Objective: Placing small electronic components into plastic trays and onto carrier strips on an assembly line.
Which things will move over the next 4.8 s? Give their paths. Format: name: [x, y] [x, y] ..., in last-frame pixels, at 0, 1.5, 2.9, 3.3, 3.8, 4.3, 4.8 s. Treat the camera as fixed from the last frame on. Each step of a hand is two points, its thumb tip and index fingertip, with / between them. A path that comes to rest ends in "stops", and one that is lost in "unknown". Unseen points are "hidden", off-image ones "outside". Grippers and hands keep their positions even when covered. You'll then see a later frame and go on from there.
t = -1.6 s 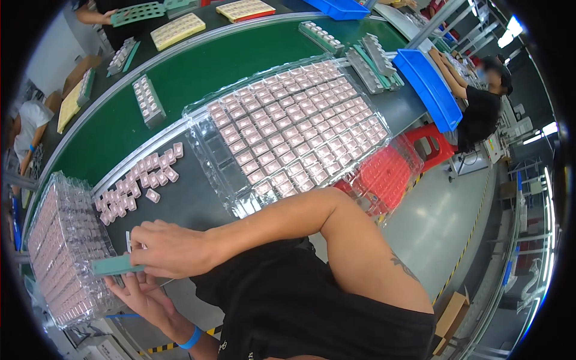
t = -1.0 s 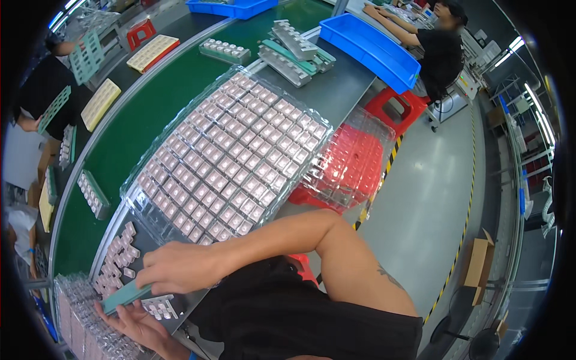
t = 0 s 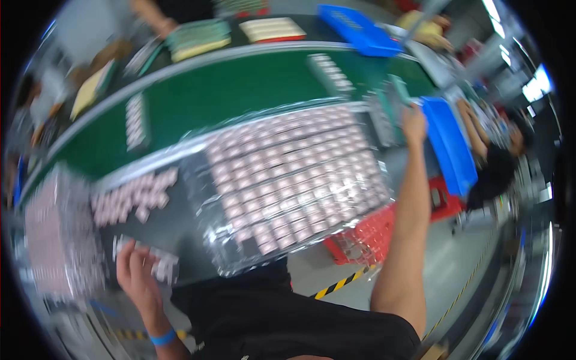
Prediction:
green cover plate: [401, 94] [352, 121] stops
pair of pink components: hidden [165, 235] [211, 242] [254, 248] [249, 250] stops
trio of pink components: hidden hidden hidden hidden hidden [154, 248] [139, 273]
left hand: [134, 253]/[131, 240] [168, 282]/[159, 274] [155, 274]/[152, 260] [133, 272]/[129, 258] [127, 261]/[123, 251] [158, 261]/[149, 255] [140, 277]/[133, 260]
right hand: [404, 109]/[411, 106] [168, 231]/[160, 227] [222, 243]/[223, 238] [261, 248]/[262, 244] [225, 235]/[216, 228] [155, 249]/[156, 240] [145, 238]/[136, 232]

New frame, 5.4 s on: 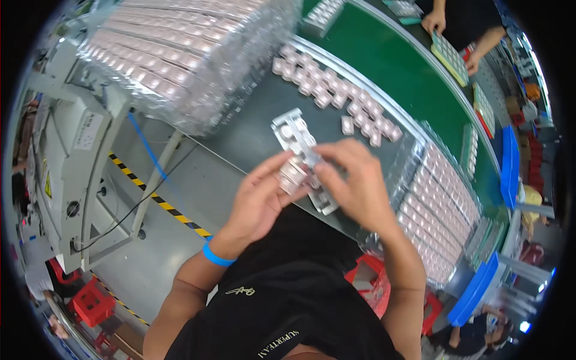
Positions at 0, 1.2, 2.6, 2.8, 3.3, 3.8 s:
trio of pink components: [292, 175] [305, 185] [318, 174] [318, 171] [405, 173] [421, 143]
left hand: [278, 174]/[292, 153] [290, 176]/[310, 159] [308, 184]/[317, 157] [309, 192]/[312, 155] [283, 179]/[287, 144] [252, 147]/[253, 129]
right hand: [320, 168]/[319, 152] [329, 164]/[326, 154] [324, 181]/[327, 174] [323, 184]/[327, 178] [403, 185]/[409, 183] [424, 146]/[424, 145]

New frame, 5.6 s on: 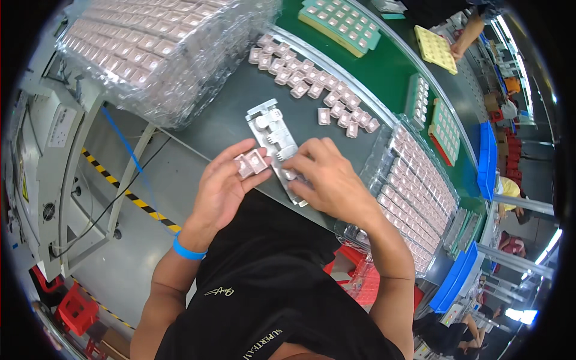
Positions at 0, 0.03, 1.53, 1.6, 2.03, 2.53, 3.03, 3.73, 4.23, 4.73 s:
trio of pink components: [251, 163] [250, 162] [269, 156] [271, 155] [383, 145] [384, 161] stops
pair of pink components: hidden hidden hidden hidden hidden hidden hidden [236, 127] [272, 153] [289, 156]
left hand: [238, 159]/[253, 141] [236, 158]/[252, 141] [258, 170]/[268, 139] [261, 173]/[267, 139] [237, 154]/[239, 121] [222, 142]/[223, 120] [243, 144]/[244, 127] [239, 135]/[237, 116] [269, 157]/[276, 135] [281, 168]/[286, 135]
right hand: [294, 179]/[288, 164] [295, 181]/[288, 167] [274, 168]/[279, 160] [276, 167]/[279, 161] [384, 159]/[388, 158] [385, 166]/[389, 163] [383, 162]/[388, 154] [297, 107]/[295, 101] [293, 148]/[293, 139] [299, 165]/[303, 148]

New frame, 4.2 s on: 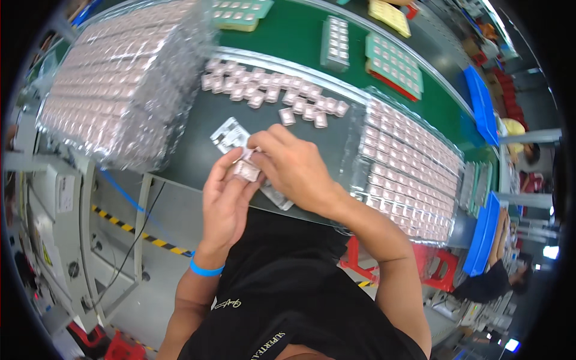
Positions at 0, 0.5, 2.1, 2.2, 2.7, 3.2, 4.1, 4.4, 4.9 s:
metal carrier strip: [252, 162] [252, 162] [275, 150] [335, 129] [471, 230] [469, 220] hidden hidden hidden
pair of pink components: [247, 166] [257, 165] [363, 169] stops
left hand: [240, 172]/[242, 150] [254, 179]/[253, 147] [192, 151]/[191, 134] [190, 149]/[190, 133] [167, 168]/[159, 159] [140, 164]/[145, 163] [163, 172]/[168, 173] [168, 177]/[173, 179] [195, 164]/[180, 148]
right hand: [259, 158]/[256, 149] [269, 172]/[267, 155] [290, 168]/[301, 151] [355, 165]/[362, 147] [468, 233]/[470, 238] [468, 224]/[473, 228] [476, 213]/[475, 212] [480, 210]/[475, 207] [466, 187]/[466, 180]

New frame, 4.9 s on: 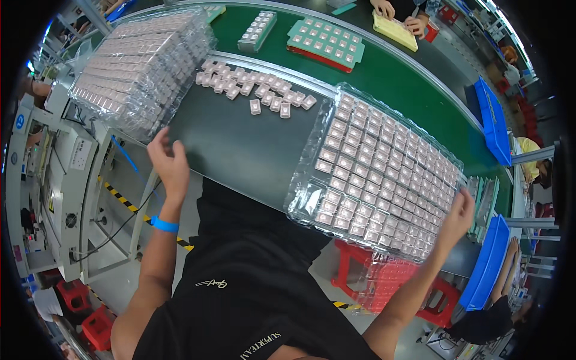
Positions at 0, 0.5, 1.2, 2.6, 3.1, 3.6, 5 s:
small pink component: [256, 106] [255, 110] [270, 146] [320, 173] [313, 188] hidden hidden
small pink component: [285, 110] [283, 110] [320, 171] [319, 161] [314, 172] [314, 172] hidden
small pink component: [309, 103] [309, 103] [309, 103] [309, 103] [307, 103] [305, 197] hidden
left hand: [176, 142]/[167, 128] [257, 116]/[259, 102] [274, 157]/[276, 142] [315, 194]/[313, 186] [273, 163]/[272, 162] [271, 164]/[270, 163] [307, 147]/[301, 153]
right hand: [460, 195]/[462, 188] [282, 117]/[296, 110] [326, 181]/[326, 174] [325, 152]/[326, 146] [313, 97]/[315, 94] [313, 203]/[307, 189] [457, 218]/[458, 215]

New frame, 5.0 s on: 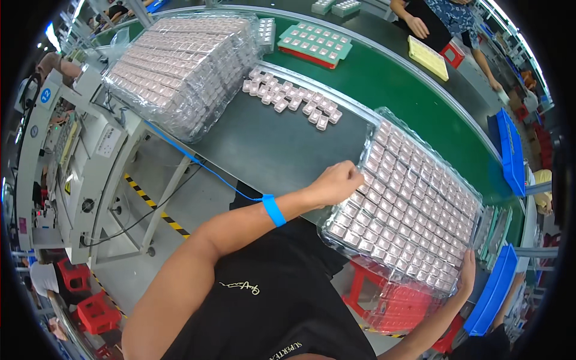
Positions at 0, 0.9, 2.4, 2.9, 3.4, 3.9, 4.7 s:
clear plastic component tray: [409, 205] [399, 195] [340, 141] [338, 137] [333, 134] [302, 126] [282, 85]
left hand: [361, 177]/[354, 182] [333, 160]/[326, 175] [250, 64]/[234, 72] [237, 44]/[221, 41] [180, 82]/[189, 78] [163, 87]/[182, 78] [236, 103]/[245, 98]
right hand: [468, 249]/[468, 246] [482, 241]/[484, 234] [453, 221]/[447, 216] [438, 236]/[440, 225] [431, 244]/[436, 233] [423, 241]/[423, 231] [451, 260]/[450, 257]

